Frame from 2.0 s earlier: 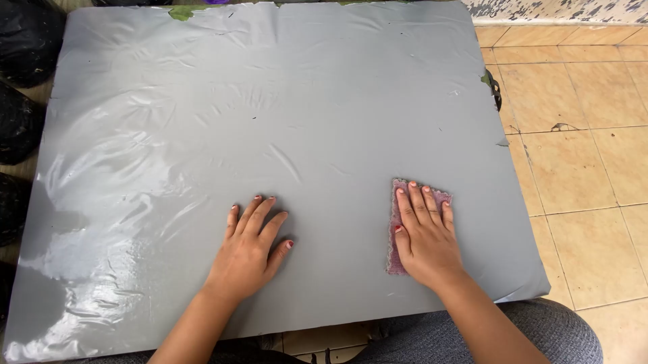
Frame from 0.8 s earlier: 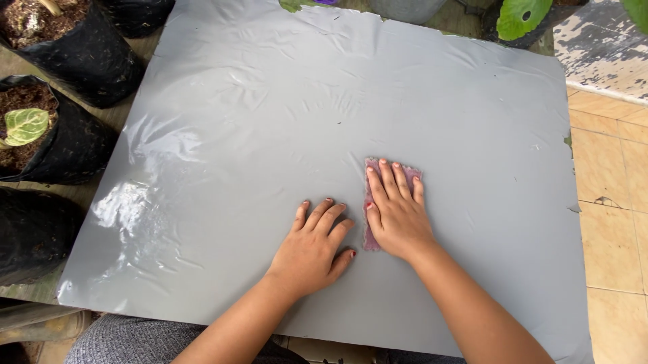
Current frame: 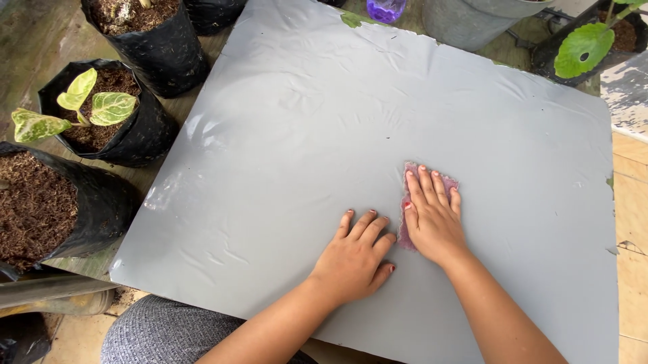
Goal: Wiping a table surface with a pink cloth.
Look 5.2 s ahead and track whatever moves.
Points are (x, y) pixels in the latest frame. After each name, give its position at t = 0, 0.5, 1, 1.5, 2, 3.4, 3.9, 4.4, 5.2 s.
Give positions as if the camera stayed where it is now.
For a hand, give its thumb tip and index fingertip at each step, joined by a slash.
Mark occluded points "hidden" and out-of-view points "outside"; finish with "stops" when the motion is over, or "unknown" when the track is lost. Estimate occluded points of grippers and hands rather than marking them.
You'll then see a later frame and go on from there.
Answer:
pink cloth: (428, 208) (423, 174) (423, 181) (397, 186) (381, 169) (314, 127) (286, 130) (265, 105) (363, 180)
left hand: (389, 268)/(389, 235) (391, 269)/(390, 236) (365, 257)/(364, 223) (316, 220)/(307, 192) (316, 209)/(306, 182) (249, 207)/(232, 173) (250, 209)/(238, 181) (240, 205)/(235, 179) (320, 219)/(311, 179)
right hand: (410, 205)/(411, 174) (406, 171)/(413, 142) (407, 176)/(411, 147) (379, 187)/(381, 154) (363, 166)/(366, 135) (293, 123)/(295, 95) (266, 131)/(267, 96) (247, 104)/(239, 75) (343, 182)/(342, 149)

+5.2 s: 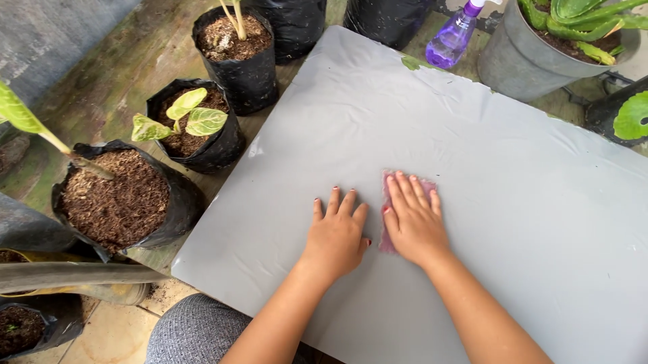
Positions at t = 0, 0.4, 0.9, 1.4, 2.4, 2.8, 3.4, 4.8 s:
pink cloth: (408, 211) (426, 148) (427, 152) (447, 257) (491, 184) (512, 275) (527, 261) (613, 244)
left hand: (364, 243)/(360, 204) (365, 244)/(359, 209) (367, 247)/(362, 208) (367, 248)/(380, 227) (383, 243)/(390, 225) (383, 250)/(389, 229) (471, 284)/(481, 256) (495, 235)/(496, 202)
right hand: (389, 211)/(391, 179) (410, 141)/(419, 117) (412, 146)/(419, 121) (427, 256)/(434, 222) (475, 177)/(490, 155) (494, 266)/(512, 240) (510, 249)/(527, 225) (598, 230)/(622, 212)

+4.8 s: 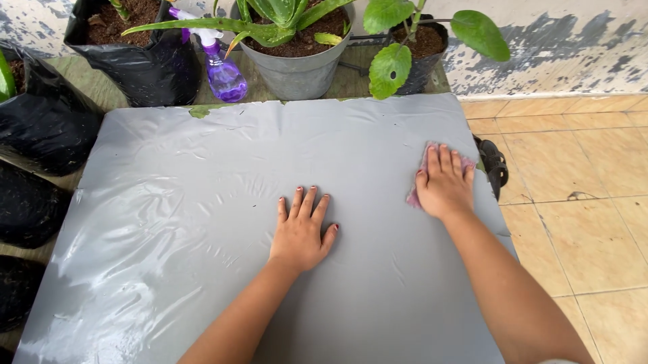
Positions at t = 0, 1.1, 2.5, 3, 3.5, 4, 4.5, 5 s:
pink cloth: (440, 177) (362, 195) (315, 192) (275, 145) (266, 138) (257, 180) (210, 140) (209, 129)
left hand: (333, 227)/(323, 196) (330, 235)/(321, 204) (274, 215)/(268, 187) (248, 203)/(230, 176) (244, 201)/(229, 176) (208, 197)/(190, 172) (197, 198)/(177, 175) (194, 194)/(172, 173)
right hand: (422, 171)/(434, 147) (344, 196)/(342, 169) (297, 195)/(294, 168) (256, 146)/(256, 122) (247, 141)/(245, 117) (241, 185)/(228, 161) (190, 144)/(181, 120) (188, 133)/(187, 108)

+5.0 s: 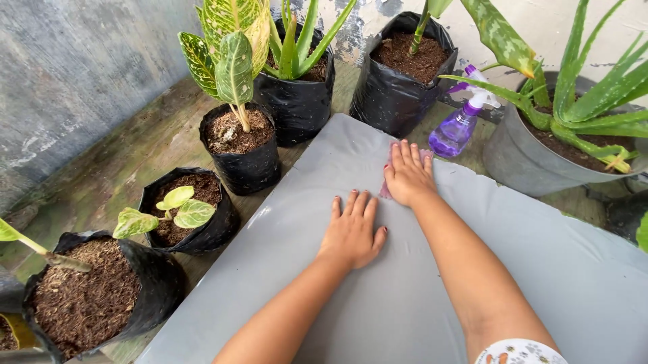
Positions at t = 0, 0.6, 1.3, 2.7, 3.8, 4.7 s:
pink cloth: (406, 171) (366, 170) (381, 187) (338, 175) (341, 318) (315, 186)
left hand: (383, 231)/(371, 198) (391, 228)/(363, 187) (388, 223)/(361, 182) (316, 333)/(303, 288) (296, 347)/(285, 308) (289, 339)/(290, 319)
right hand: (389, 165)/(397, 143) (351, 175)/(345, 151) (364, 190)/(362, 164) (320, 168)/(325, 147) (320, 319)/(315, 281) (297, 182)/(300, 159)

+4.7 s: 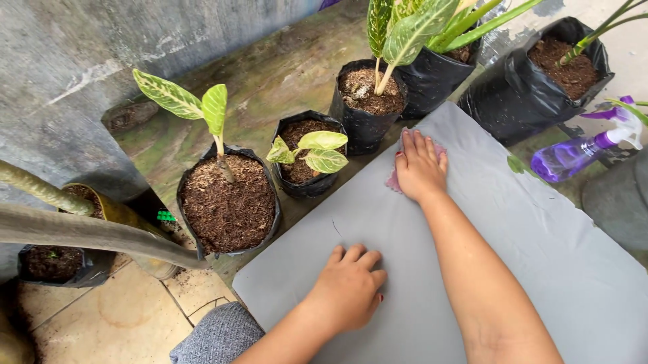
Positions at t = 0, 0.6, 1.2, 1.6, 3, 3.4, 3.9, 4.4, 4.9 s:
pink cloth: (416, 163) (404, 220) (409, 263) (412, 228) (480, 282) (497, 253) (400, 336) (385, 243) (326, 330)
left hand: (375, 299)/(376, 281) (373, 298)/(378, 281) (369, 287)/(369, 281) (365, 277)/(369, 269) (406, 306)/(408, 284) (403, 306)/(403, 285) (389, 293)/(391, 277) (356, 276)/(358, 258) (339, 272)/(340, 250)
right hand: (401, 154)/(407, 131) (384, 217)/(387, 187) (391, 258)/(393, 226) (393, 223)/(402, 194) (458, 270)/(476, 243) (481, 242)/(498, 221) (378, 329)/(391, 291) (361, 239)/(371, 207) (300, 328)/(305, 291)

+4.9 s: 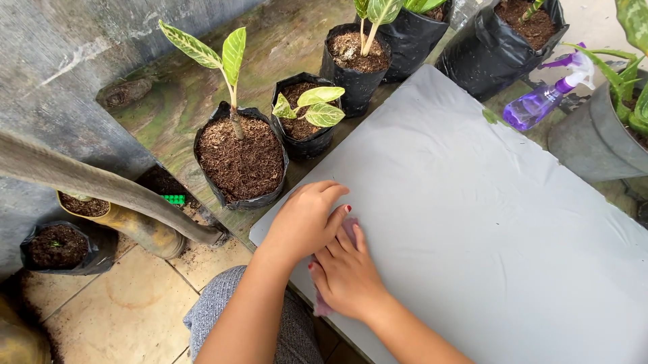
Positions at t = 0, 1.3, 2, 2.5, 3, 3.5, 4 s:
pink cloth: (336, 267) (400, 229) (458, 270) (452, 360) (504, 319) outside outside
left hand: (344, 209)/(343, 192) (384, 229)/(386, 216) (404, 250)/(405, 236) (427, 292)/(438, 271) (437, 312)/(446, 302) outside/(481, 355) outside
right hand: (313, 267)/(314, 237) (382, 225)/(390, 198) (440, 257)/(456, 232) (425, 349)/(439, 311) (486, 305)/(507, 282) outside (544, 358)/(560, 337)

